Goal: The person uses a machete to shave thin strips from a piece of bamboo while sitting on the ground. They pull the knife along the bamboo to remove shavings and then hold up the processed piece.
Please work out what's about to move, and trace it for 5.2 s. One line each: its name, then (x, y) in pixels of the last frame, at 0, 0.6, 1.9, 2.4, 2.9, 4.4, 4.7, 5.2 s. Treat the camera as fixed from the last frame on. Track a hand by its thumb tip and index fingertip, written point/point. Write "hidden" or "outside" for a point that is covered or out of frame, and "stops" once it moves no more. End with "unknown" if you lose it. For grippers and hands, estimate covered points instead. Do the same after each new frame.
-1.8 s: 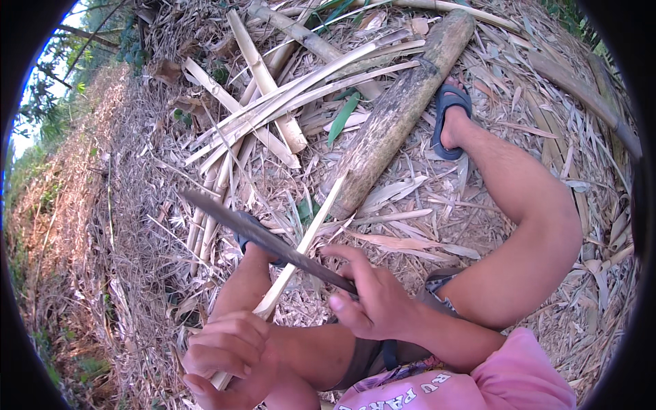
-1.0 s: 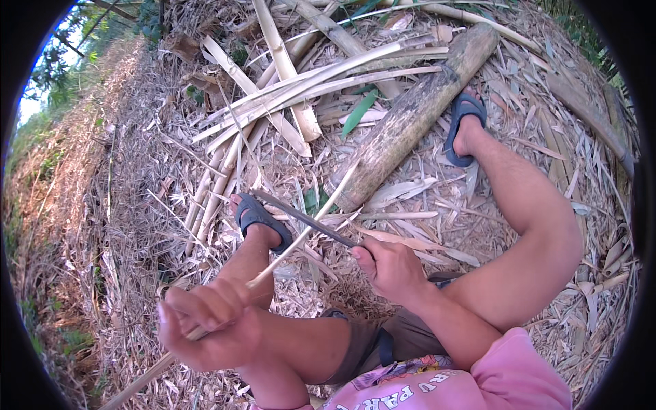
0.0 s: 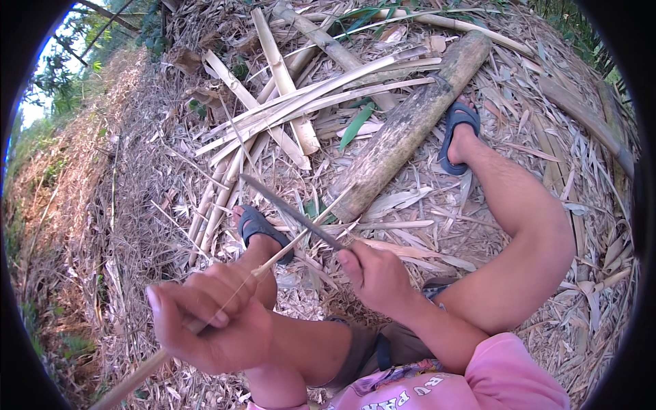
machete with red handle: (316, 230) (293, 244) (315, 215) (340, 201) (337, 201) (362, 190) (363, 191) (366, 186)
long flat bamboo strip: (249, 277) (238, 269) (239, 274) (232, 245) (226, 197) (200, 188) (205, 186) (194, 190)
left hand: (149, 299)/(204, 324) (140, 283)/(190, 307) (153, 288)/(198, 310) (126, 237)/(173, 273) (128, 143)/(166, 191) (136, 129)/(160, 171) (133, 134)/(156, 174) (121, 148)/(149, 180)
right hand: (342, 256)/(354, 262) (336, 252)/(349, 259) (339, 233)/(356, 241) (358, 222)/(370, 237) (351, 218)/(360, 228) (374, 208)/(381, 222) stops

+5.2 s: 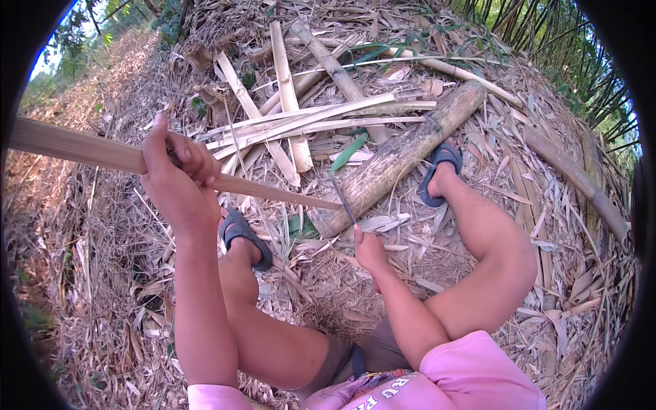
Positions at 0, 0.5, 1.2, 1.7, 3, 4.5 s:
machete with red handle: (350, 211) (330, 211) (292, 206) (294, 200) (302, 225) (331, 206)
long flat bamboo strip: (217, 180) (172, 167) (149, 185) (147, 207) (156, 232) (161, 197)
left hand: (155, 121)/(175, 161) (115, 170)/(174, 160) (147, 179)/(198, 187) (140, 203)/(192, 206) (142, 225)/(204, 221) (143, 183)/(196, 196)
right hand: (356, 228)/(359, 245) (341, 236)/(339, 253) (308, 242)/(309, 261) (308, 236)/(317, 251) (321, 245)/(330, 257) (343, 223)/(346, 240)

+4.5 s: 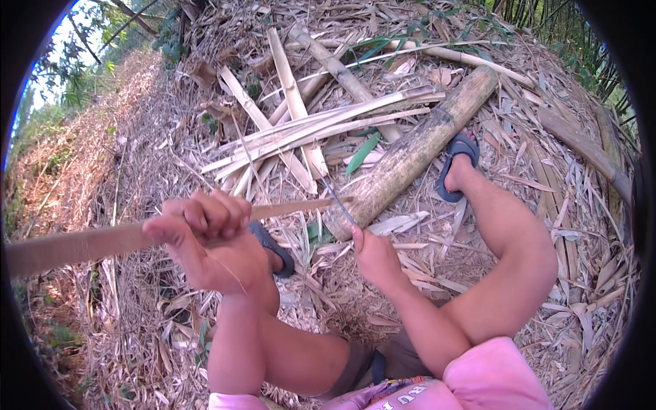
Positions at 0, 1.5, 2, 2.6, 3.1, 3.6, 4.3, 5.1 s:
machete with red handle: (345, 211) (357, 214) (345, 210) (349, 210) (324, 206) (320, 208) (325, 218) (303, 196)
long flat bamboo strip: (164, 231) (171, 219) (174, 218) (170, 208) (155, 199) (158, 216) (159, 229) (177, 266)
left hand: (145, 220)/(197, 225) (136, 210)/(181, 212) (139, 205)/(166, 211) (145, 197)/(166, 205) (132, 189)/(167, 198) (143, 204)/(170, 212) (139, 213)/(162, 221) (87, 321)/(108, 323)
right hand: (359, 228)/(364, 243) (363, 223)/(368, 237) (353, 224)/(356, 235) (362, 226)/(366, 243) (337, 226)/(341, 244) (330, 232)/(337, 246) (334, 233)/(340, 245) (315, 225)/(327, 232)

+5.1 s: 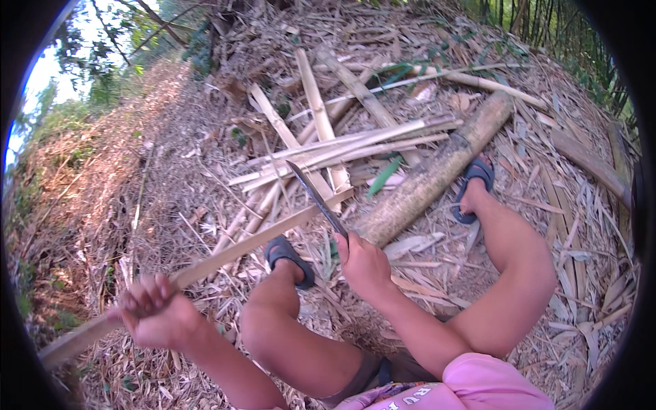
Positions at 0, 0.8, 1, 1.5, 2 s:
machete with red handle: (328, 213) (363, 171) (340, 183) (374, 122) (386, 111)
long flat bamboo strip: (210, 265) (209, 291) (212, 283) (265, 228) (343, 179)
left hand: (112, 306)/(136, 309) outside (151, 379)/(157, 375) (197, 338)/(199, 323) (409, 348)/(407, 318)
right hand: (338, 240)/(348, 247) (354, 199)/(365, 210) (343, 201)/(340, 210) (345, 129)/(350, 152) (345, 124)/(350, 136)

